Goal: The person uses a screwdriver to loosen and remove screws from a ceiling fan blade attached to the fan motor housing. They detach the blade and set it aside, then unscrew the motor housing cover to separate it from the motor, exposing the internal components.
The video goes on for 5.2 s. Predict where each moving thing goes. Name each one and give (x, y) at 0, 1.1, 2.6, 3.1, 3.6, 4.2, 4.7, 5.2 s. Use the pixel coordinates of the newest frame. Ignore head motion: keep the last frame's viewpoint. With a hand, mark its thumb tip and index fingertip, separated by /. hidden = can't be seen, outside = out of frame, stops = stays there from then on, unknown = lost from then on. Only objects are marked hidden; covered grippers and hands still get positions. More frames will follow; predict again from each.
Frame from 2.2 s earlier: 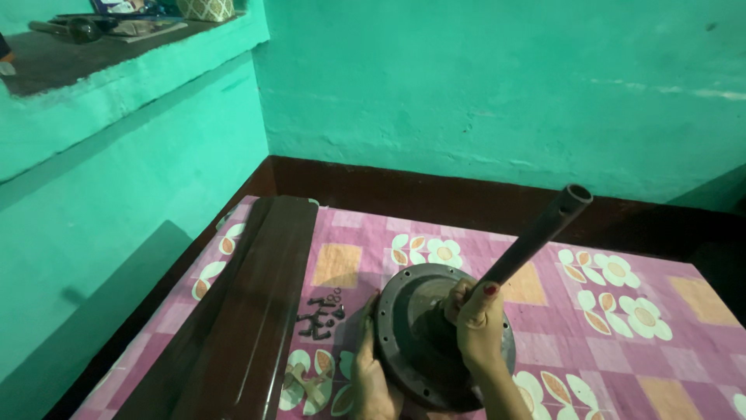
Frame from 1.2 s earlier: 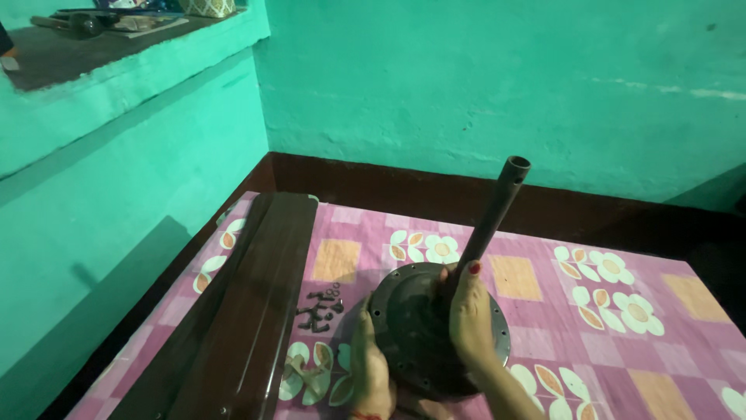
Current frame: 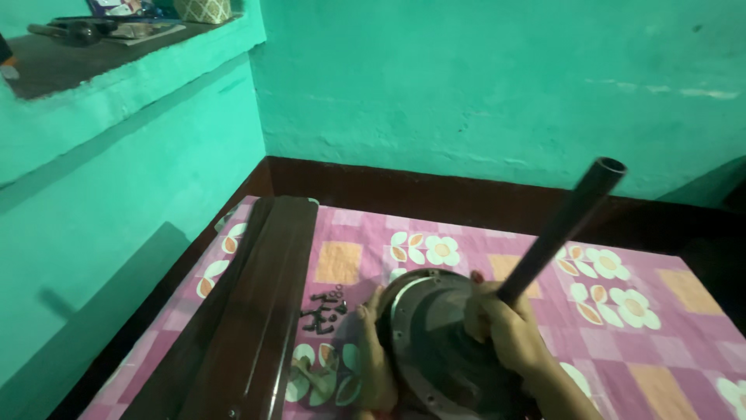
dark fan motor housing with shaft and stator: (459, 348) outside (635, 336) (625, 324) (624, 326) (625, 333) (631, 331) (631, 339)
left hand: (358, 309)/(379, 288) outside/(589, 364) (631, 288)/(588, 249) (666, 398)/(611, 299) (657, 391)/(605, 289) (677, 401)/(581, 302) (645, 406)/(614, 310) (649, 414)/(606, 321)
right hand: (481, 298)/(491, 320) (645, 309)/(659, 362) (730, 376)/(668, 337) outside/(649, 323) (726, 365)/(657, 330) (714, 362)/(645, 324) (720, 365)/(648, 319) (726, 377)/(642, 324)

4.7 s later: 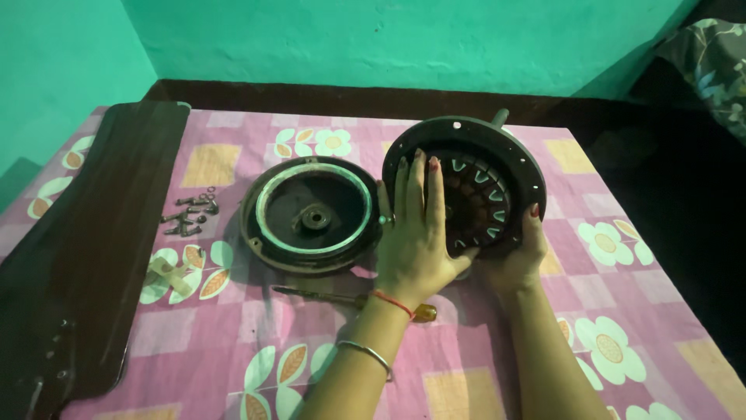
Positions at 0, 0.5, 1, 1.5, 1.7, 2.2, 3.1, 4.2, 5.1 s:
left hand: (474, 254)/(432, 159) (477, 260)/(424, 171) (477, 257)/(421, 173) (474, 256)/(427, 175) (473, 255)/(426, 174) (478, 253)/(409, 172) (479, 256)/(414, 174) (477, 256)/(424, 167) (487, 255)/(428, 168)

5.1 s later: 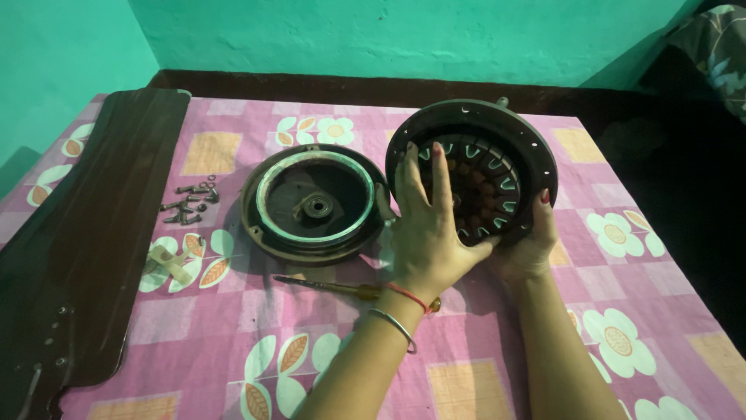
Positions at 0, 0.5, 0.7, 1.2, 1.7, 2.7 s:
left hand: (497, 242)/(435, 147) (492, 242)/(438, 149) (489, 241)/(435, 146) (481, 229)/(428, 146) (485, 222)/(412, 138) (497, 202)/(417, 139)

